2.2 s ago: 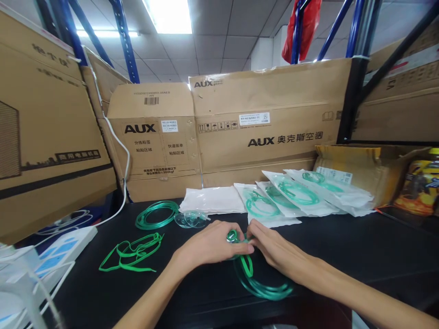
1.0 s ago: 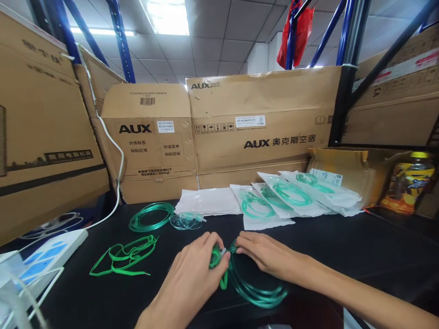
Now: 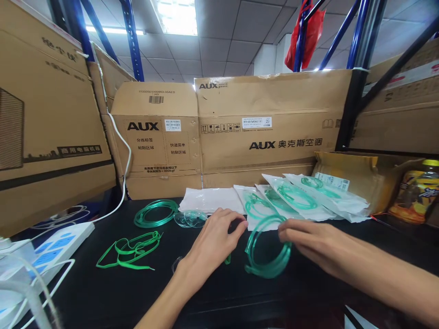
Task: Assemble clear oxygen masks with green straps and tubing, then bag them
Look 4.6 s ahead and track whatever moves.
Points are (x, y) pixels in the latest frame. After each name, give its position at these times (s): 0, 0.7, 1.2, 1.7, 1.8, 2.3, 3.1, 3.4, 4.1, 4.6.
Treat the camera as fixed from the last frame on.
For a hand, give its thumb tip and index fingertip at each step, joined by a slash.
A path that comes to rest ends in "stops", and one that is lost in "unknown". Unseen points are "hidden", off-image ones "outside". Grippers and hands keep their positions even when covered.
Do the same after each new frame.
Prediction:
coiled green tubing: (258, 249) (260, 225) (249, 188) (242, 188) (239, 186) (157, 177) (159, 208) stops
clear oxygen mask: (220, 245) (214, 250) (214, 250) (214, 250) (214, 250) (214, 250) (214, 250) (214, 250) (219, 241) (231, 234)
green elastic strap: (228, 259) (228, 259) (228, 259) (228, 259) (228, 259) (228, 259) (228, 259) (228, 259) (223, 233) (214, 231)
metal nose clip: hidden hidden hidden hidden hidden hidden hidden hidden (219, 243) (228, 234)
left hand: (247, 223)/(248, 223) (242, 205)/(241, 218) (236, 197)/(236, 202) (244, 207)/(242, 210) (242, 204)/(242, 206) (165, 190)/(166, 197) (167, 221)/(164, 208) (169, 221)/(168, 214) (226, 229)/(219, 249) (216, 221)/(218, 217)

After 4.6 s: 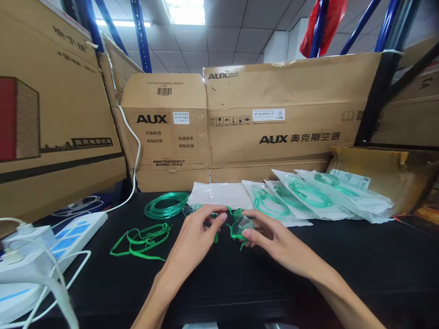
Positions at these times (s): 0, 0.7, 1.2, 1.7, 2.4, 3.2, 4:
clear oxygen mask: (242, 228) (254, 225) (258, 232) (269, 224) (272, 242) (300, 212) (253, 248)
green elastic strap: (229, 226) (230, 261) (230, 272) (255, 242) (256, 238) (247, 254) (245, 286)
metal nose clip: (239, 229) (252, 219) (256, 226) (275, 226) (278, 245) hidden (256, 249)
left hand: (226, 215)/(228, 211) (251, 241)/(242, 248) (254, 244)/(243, 253) (250, 243)/(244, 251) (259, 242)/(261, 241) (243, 232)/(249, 242) (234, 240)/(237, 246)
right hand: (243, 231)/(237, 218) (243, 225)/(246, 224) (241, 235)/(241, 227) (260, 225)/(259, 224) (265, 254)/(255, 235) (286, 205)/(286, 212) (249, 250)/(250, 254)

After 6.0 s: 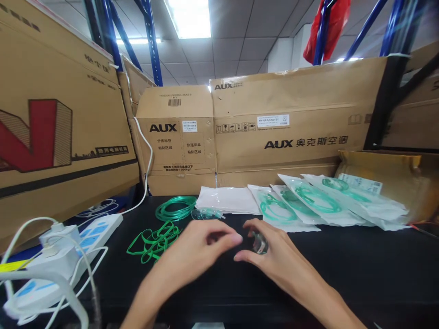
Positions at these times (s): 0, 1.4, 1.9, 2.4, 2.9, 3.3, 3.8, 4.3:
metal nose clip: (262, 247) (248, 233) (248, 228) (249, 234) (243, 236) (243, 236) (208, 255) (195, 259)
left hand: (237, 235)/(238, 241) (249, 231)/(248, 223) (250, 230)/(253, 236) (254, 240)/(252, 231) (248, 245)/(248, 229) (245, 243)/(248, 227) (214, 262)/(214, 250) (199, 268)/(203, 250)
right hand: (238, 254)/(242, 232) (250, 228)/(242, 216) (251, 228)/(243, 218) (252, 232)/(241, 225) (249, 244)/(246, 227) (249, 239)/(247, 232) (251, 244)/(250, 233) (250, 249)/(249, 238)

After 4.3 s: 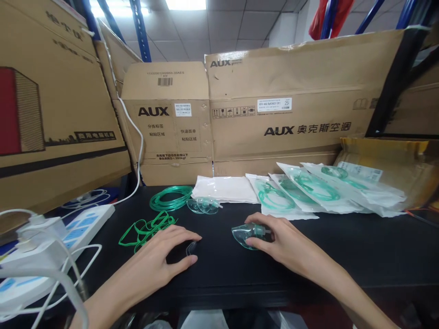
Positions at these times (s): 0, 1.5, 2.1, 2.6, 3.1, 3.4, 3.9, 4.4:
clear oxygen mask: (250, 235) (206, 205) (213, 205) stops
white and clear plastic bag: (315, 187) (315, 187) (315, 187) (315, 187) (307, 184) (301, 181) (280, 200) (219, 179)
coiled green tubing: (316, 186) (316, 186) (316, 186) (316, 186) (308, 183) (305, 182) (280, 196) (349, 205)
clear oxygen mask with green strap: hidden hidden (297, 176) (297, 176) (294, 174) (287, 174) (251, 188) (299, 202)
left hand: (194, 258)/(199, 240) (201, 207)/(204, 197) (267, 270)/(276, 268) (271, 276)/(277, 274) (270, 277)/(276, 272) (261, 237)/(269, 235) (240, 168)/(234, 185) (196, 166)/(191, 169)
right hand: (248, 239)/(247, 227) (216, 204)/(208, 199) unknown

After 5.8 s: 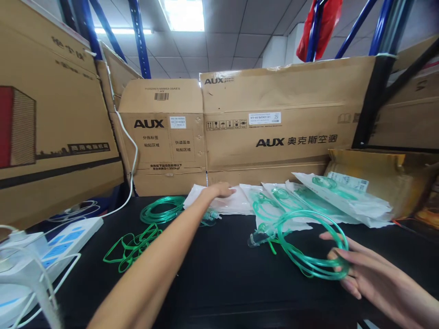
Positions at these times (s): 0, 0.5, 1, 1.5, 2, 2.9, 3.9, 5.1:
coiled green tubing: (312, 244) (274, 257) (266, 255) (265, 262) (266, 263) (268, 265) (264, 260) (273, 274)
clear oxygen mask with green strap: (261, 237) (227, 260) (226, 249) (226, 249) (227, 249) (231, 259) (214, 241) (204, 248)
right hand: (337, 257)/(322, 236) (294, 250)/(282, 240) (283, 236)/(280, 227) (242, 240)/(233, 232) unknown

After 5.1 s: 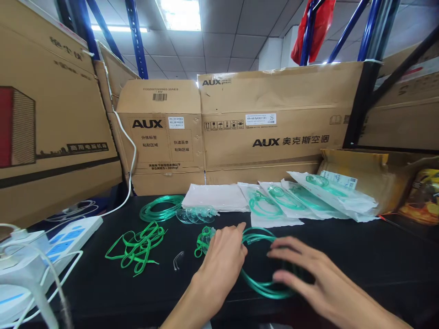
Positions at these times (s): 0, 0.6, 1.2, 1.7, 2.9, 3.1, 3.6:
coiled green tubing: (268, 264) (267, 273) (267, 278) (265, 275) (265, 257) (233, 207) (160, 196)
left hand: (239, 245)/(244, 224) (249, 247)/(252, 226) (257, 249)/(264, 227) (258, 244)/(257, 229) (263, 215)/(262, 230) (216, 181)/(222, 192) (156, 188)/(153, 191)
right hand: (278, 273)/(267, 254) (271, 246)/(263, 242) (265, 245)/(258, 233) (264, 242)/(252, 235) (264, 222)/(254, 218) (278, 209)/(272, 190) (289, 229)/(285, 213)

